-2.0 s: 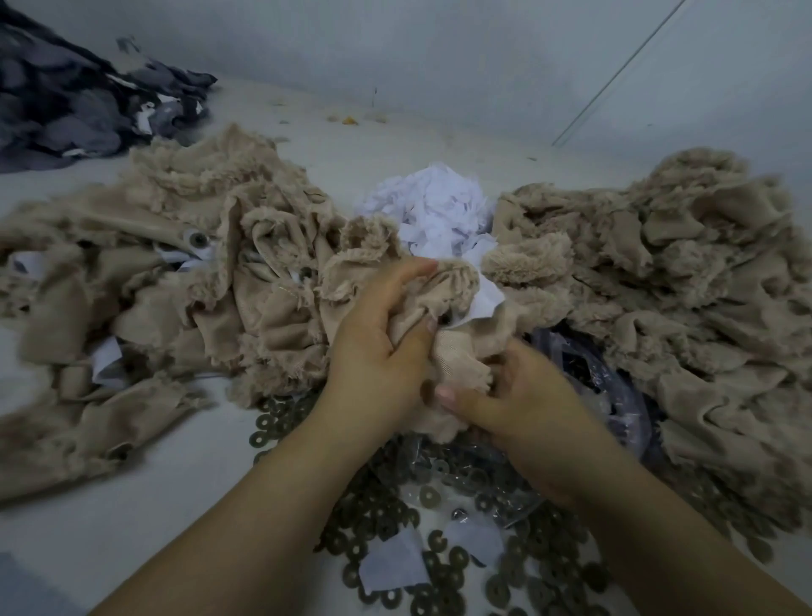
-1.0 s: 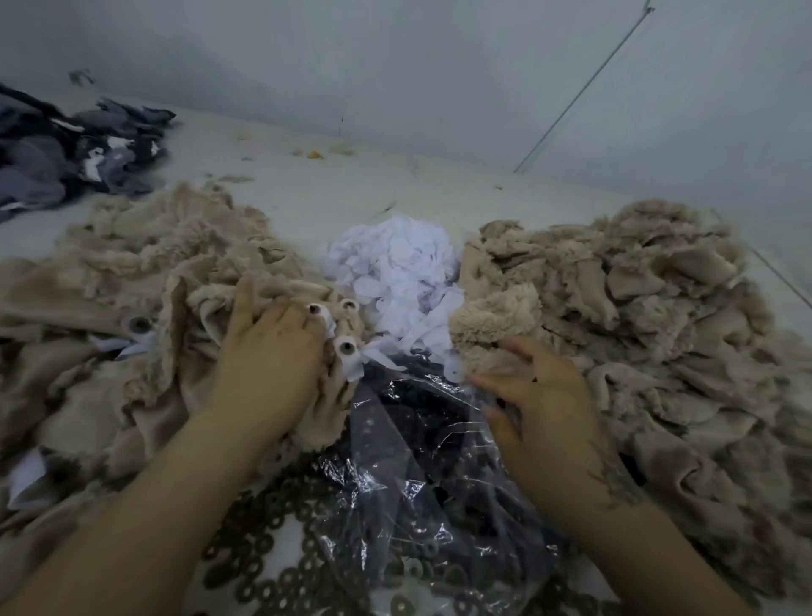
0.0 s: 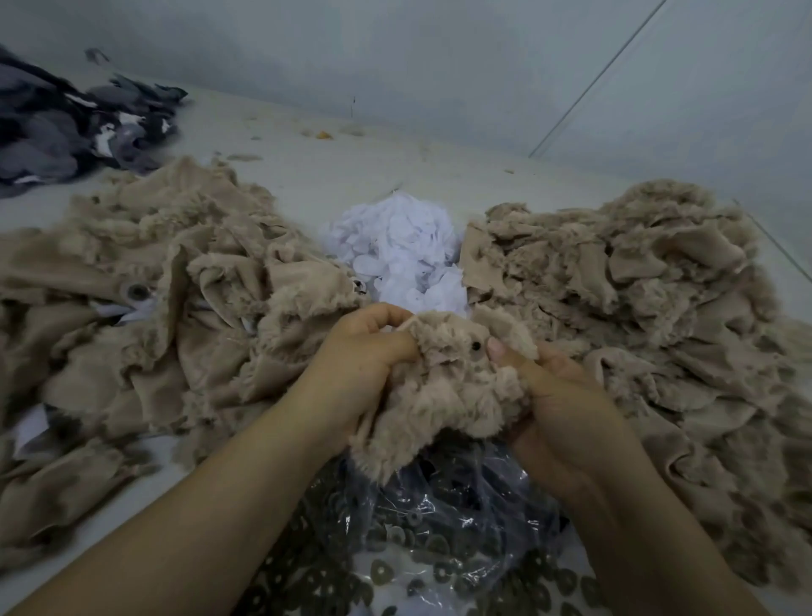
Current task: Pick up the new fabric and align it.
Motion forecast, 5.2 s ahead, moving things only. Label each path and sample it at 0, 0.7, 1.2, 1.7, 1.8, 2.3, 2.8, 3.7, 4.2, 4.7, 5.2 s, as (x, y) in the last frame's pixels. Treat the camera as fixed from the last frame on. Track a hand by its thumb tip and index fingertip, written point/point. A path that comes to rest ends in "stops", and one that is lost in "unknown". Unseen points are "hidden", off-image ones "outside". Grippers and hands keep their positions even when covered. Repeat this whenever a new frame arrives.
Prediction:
beige furry fabric piece: (444, 381) (420, 405) (432, 412) (439, 409) (449, 412) (455, 397) (465, 383) (461, 384) (484, 374) (487, 384) (482, 395)
left hand: (426, 352)/(430, 335) (429, 351)/(424, 343) (403, 324)/(410, 341) (403, 330)/(420, 340) (414, 343)/(426, 325) (405, 345)/(414, 323) (400, 348)/(408, 345) (436, 318)/(427, 351) (418, 350)/(424, 340) (471, 381)/(457, 375) (456, 344)/(448, 370)
right hand: (489, 342)/(467, 321) (447, 360)/(418, 354) (476, 340)/(430, 352) (477, 365)/(455, 351) (484, 358)/(454, 356) (505, 331)/(434, 344) (507, 342)/(457, 350) (487, 342)/(442, 340) (509, 336)/(478, 333) (519, 322)/(446, 344) (456, 369)/(443, 347)

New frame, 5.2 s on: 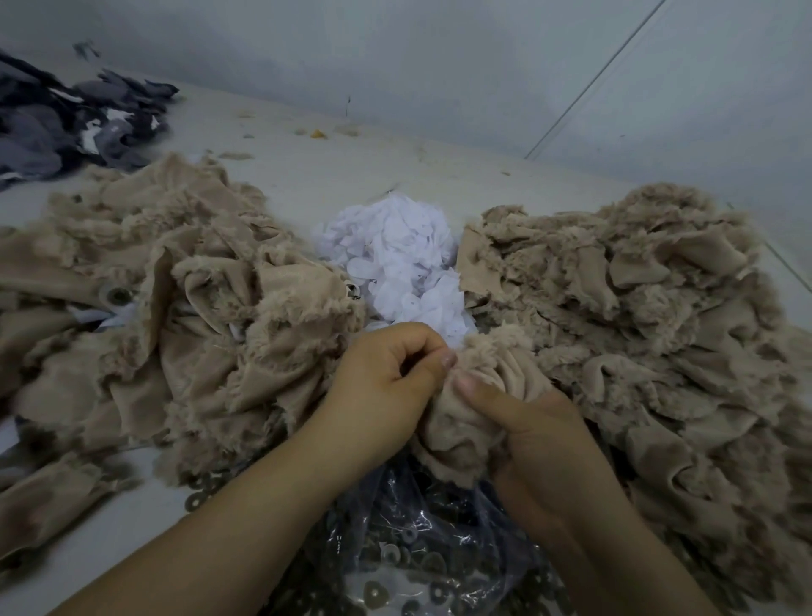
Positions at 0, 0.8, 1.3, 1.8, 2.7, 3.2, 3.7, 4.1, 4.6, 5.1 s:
beige furry fabric piece: (480, 404) (475, 403) (479, 387) (484, 391) hidden hidden (630, 411) (562, 372) (465, 399) (427, 423)
left hand: (453, 352)/(445, 379) (450, 339)/(443, 381) (488, 382)/(473, 356) (464, 355)/(495, 336) unknown
right hand: (453, 380)/(440, 355) (472, 361)/(440, 354) (492, 351)/(452, 345) (452, 417)/(428, 411) unknown

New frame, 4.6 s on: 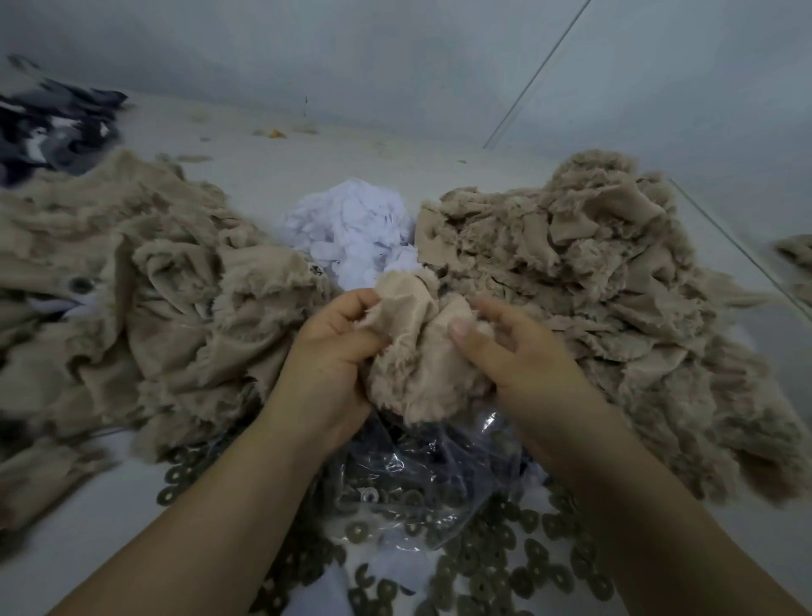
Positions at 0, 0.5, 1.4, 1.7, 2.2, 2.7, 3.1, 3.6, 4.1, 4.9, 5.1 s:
beige furry fabric piece: (422, 349) (391, 376) (415, 357) (372, 373) (400, 389) (391, 395) (400, 407) (404, 403) (401, 399) (400, 389) (397, 377)
left hand: (399, 341)/(409, 306) (356, 325)/(366, 310) (362, 325)/(345, 349) (351, 304)/(343, 348) (375, 321)/(359, 358) (372, 309)/(366, 356) (364, 309)/(381, 352) (388, 327)/(377, 366) (375, 321)/(369, 365) (376, 315)/(371, 360) (367, 310)/(378, 353)
right hand: (443, 325)/(449, 309) (401, 333)/(366, 341) (462, 302)/(403, 315) (423, 297)/(357, 320) (411, 332)/(378, 333) (399, 336)/(366, 344) (415, 330)/(383, 343) (394, 336)/(363, 340) (398, 340)/(354, 347) (385, 340)/(359, 332) (385, 350)/(363, 335)

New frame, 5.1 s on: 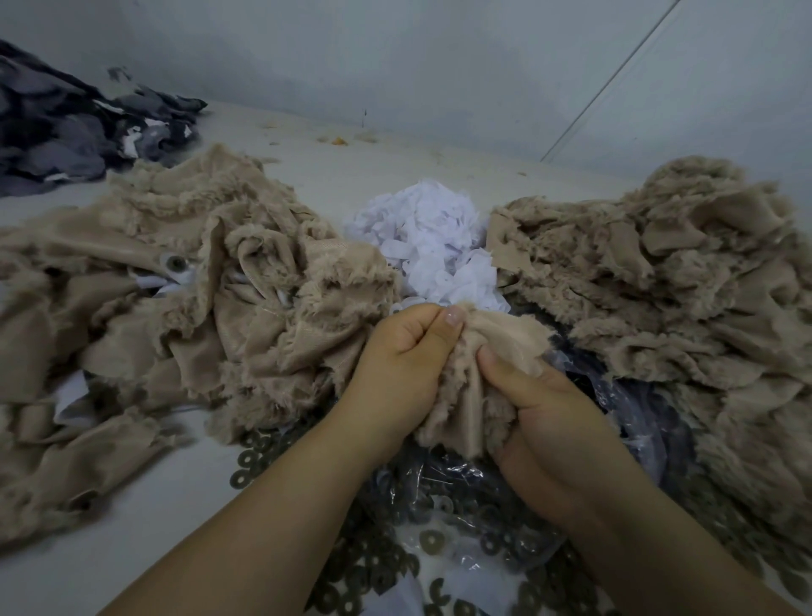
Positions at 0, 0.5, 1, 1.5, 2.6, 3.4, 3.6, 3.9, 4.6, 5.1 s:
left hand: (457, 305)/(463, 352) (454, 315)/(448, 350) (473, 333)/(462, 365) (462, 314)/(460, 352) (444, 363)/(444, 372) (454, 307)/(455, 350) (450, 307)/(462, 340) (446, 306)/(474, 328) (464, 320)/(478, 349) (459, 315)/(487, 337)
right hand: (474, 348)/(445, 332) (503, 337)/(473, 324) (480, 345)/(455, 332) (480, 345)/(445, 336) (516, 331)/(473, 327) (517, 338)/(470, 333) (518, 337)/(469, 327) (503, 341)/(468, 331) (483, 340)/(455, 326) (485, 338)/(446, 327)

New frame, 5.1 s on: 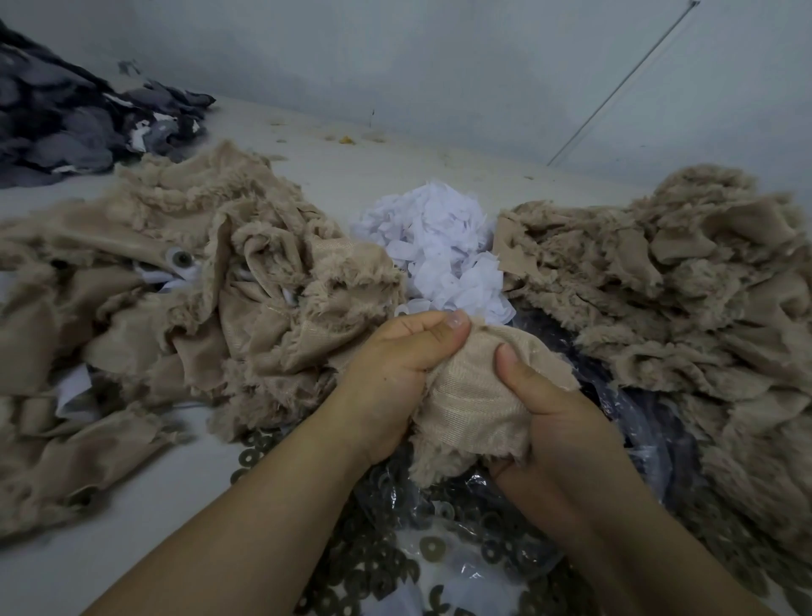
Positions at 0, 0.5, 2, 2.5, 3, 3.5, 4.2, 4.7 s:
beige furry fabric piece: (480, 398) (478, 396) (486, 405) (493, 400) (485, 404) (488, 409) (490, 407) (496, 397)
left hand: (466, 319)/(494, 342) (465, 320)/(496, 338) (475, 323)/(452, 368) (495, 334)/(457, 366) (468, 321)/(461, 362) (469, 318)/(455, 366) (474, 326)/(455, 369) (510, 344)/(468, 351)
right hand: (492, 343)/(452, 330) (488, 350)/(452, 335) (498, 349)/(449, 341) (499, 341)/(464, 338) (494, 356)/(461, 332) (491, 352)/(458, 342) (490, 363)/(449, 344) (497, 356)/(475, 347)

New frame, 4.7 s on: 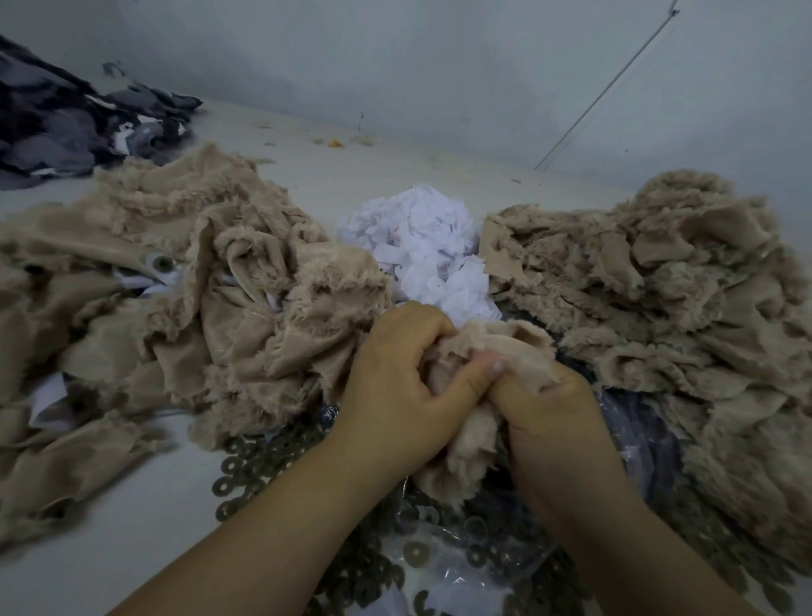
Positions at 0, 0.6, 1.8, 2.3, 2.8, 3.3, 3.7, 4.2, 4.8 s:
left hand: (492, 347)/(452, 354) (460, 340)/(464, 355) (472, 330)/(453, 373) (449, 323)/(460, 352) (446, 327)/(463, 359) (478, 332)/(462, 371) (437, 326)/(467, 339) (473, 324)/(457, 365) (453, 324)/(462, 363)
right hand: (480, 359)/(458, 350) (485, 345)/(453, 344) (470, 362)/(441, 338) (475, 353)/(439, 339) (487, 348)/(448, 335) (488, 352)/(448, 341) (478, 352)/(448, 331) (486, 347)/(444, 337) (497, 343)/(455, 325)

